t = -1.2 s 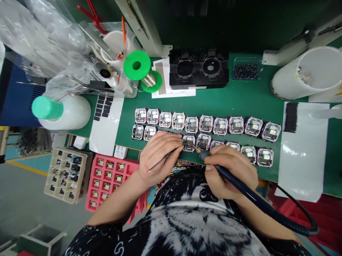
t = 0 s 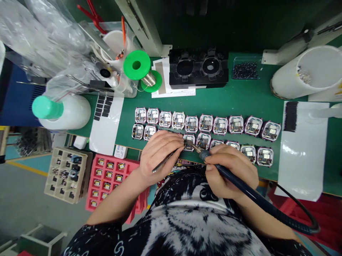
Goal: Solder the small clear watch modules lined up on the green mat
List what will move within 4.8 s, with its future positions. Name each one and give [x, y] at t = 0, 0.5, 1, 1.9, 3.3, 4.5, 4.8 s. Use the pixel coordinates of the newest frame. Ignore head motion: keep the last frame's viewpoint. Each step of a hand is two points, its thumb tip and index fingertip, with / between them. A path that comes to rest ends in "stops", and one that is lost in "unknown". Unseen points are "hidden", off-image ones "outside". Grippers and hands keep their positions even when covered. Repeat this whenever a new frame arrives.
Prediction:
dark blue soldering iron: [248, 191] [248, 192] [279, 201] [275, 197] [273, 196] stops
thin metal tweezers: [167, 159] [162, 160] [175, 158] [184, 155] [182, 156] [185, 157] [185, 156]
left hand: [180, 151]/[186, 146] [179, 151]/[185, 147] [193, 151]/[200, 147] [197, 148]/[205, 144] stops
right hand: [210, 164]/[206, 161] [211, 164]/[207, 163] [234, 168]/[235, 166] [232, 164]/[232, 161] [230, 164]/[230, 162] stops

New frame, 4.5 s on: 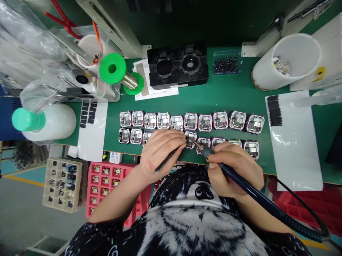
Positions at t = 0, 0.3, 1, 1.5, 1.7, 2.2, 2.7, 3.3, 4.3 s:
dark blue soldering iron: [251, 190] [250, 189] [262, 196] [279, 201] [278, 199] [276, 198] [276, 199] [281, 200] [280, 200]
thin metal tweezers: [169, 157] [169, 157] [162, 158] [181, 163] [181, 162] [182, 162] [180, 162] [177, 166] [182, 163]
left hand: [182, 149]/[189, 143] [181, 148]/[189, 143] [181, 149]/[186, 144] [196, 155]/[204, 150] [196, 154]/[203, 150] [196, 153]/[203, 149] [196, 153]/[202, 149] [195, 156]/[202, 151] [196, 154]/[205, 150]
right hand: [213, 161]/[210, 159] [212, 161]/[209, 159] [225, 169]/[224, 167] [234, 169]/[235, 169] [234, 168]/[235, 169] [233, 169]/[234, 169] [233, 167]/[233, 168] [235, 169]/[237, 168] [234, 169]/[235, 170]

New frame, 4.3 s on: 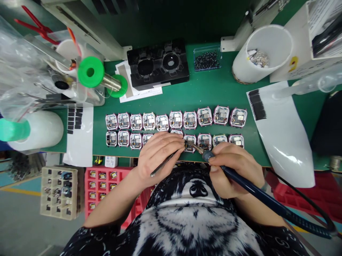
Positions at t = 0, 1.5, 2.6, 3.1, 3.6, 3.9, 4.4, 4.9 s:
dark blue soldering iron: [253, 190] [281, 196] [279, 194] [282, 194] [283, 195] [281, 195] [290, 199] [297, 199]
thin metal tweezers: [166, 161] [184, 161] [179, 161] [183, 161] [184, 160] [184, 160] [177, 163] [192, 165]
left hand: [181, 151]/[187, 147] [197, 151]/[205, 146] [196, 150]/[204, 146] [198, 152]/[207, 147] [198, 151]/[207, 147] [198, 151]/[207, 146] [195, 151]/[204, 147] [208, 154]/[220, 149]
right hand: [215, 163]/[212, 164] [236, 166]/[237, 165] [235, 164]/[236, 164] [237, 165]/[239, 164] [238, 165]/[239, 166] [238, 165]/[237, 165] [243, 169]/[245, 169] unknown

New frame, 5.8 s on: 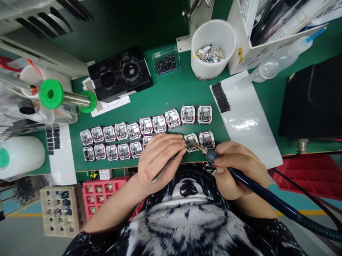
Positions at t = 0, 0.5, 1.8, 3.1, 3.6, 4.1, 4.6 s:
dark blue soldering iron: [257, 188] [255, 187] [258, 187] [257, 188] [268, 205] [301, 214] [289, 191]
thin metal tweezers: [167, 165] [166, 164] [167, 165] [166, 164] [159, 168] [177, 166] [185, 160]
left hand: [182, 153]/[187, 148] [183, 152]/[187, 147] [183, 153]/[188, 147] [181, 153]/[187, 148] [179, 155]/[183, 150] [195, 155]/[203, 150] [200, 150]/[209, 145]
right hand: [219, 162]/[218, 163] [217, 161]/[215, 164] [220, 162]/[218, 164] [218, 163]/[215, 165] [228, 176]/[229, 177] [246, 176]/[249, 176] [240, 163]/[242, 163]

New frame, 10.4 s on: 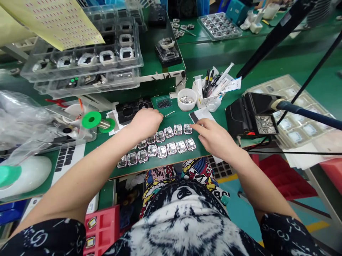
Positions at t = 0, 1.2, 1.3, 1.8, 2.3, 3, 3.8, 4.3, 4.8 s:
thin metal tweezers: [167, 115] [158, 119] stops
small clear watch module: [169, 132] hidden hidden hidden [168, 132] [170, 128] [172, 125] [168, 129] [173, 129]
left hand: [158, 121]/[156, 123] [174, 128]/[187, 125] [176, 129]/[187, 124] [181, 134]/[185, 124] [174, 134]/[175, 123] [166, 140]/[161, 133] [159, 136]/[167, 134] [160, 137]/[162, 128] [165, 137]/[167, 128]
right hand: [203, 134]/[191, 126] [193, 134]/[194, 124] [196, 133]/[190, 124] [193, 133]/[193, 125] [190, 132]/[190, 122] [171, 134]/[174, 126] [171, 128]/[175, 121] [171, 132]/[170, 122] [176, 132]/[174, 126]

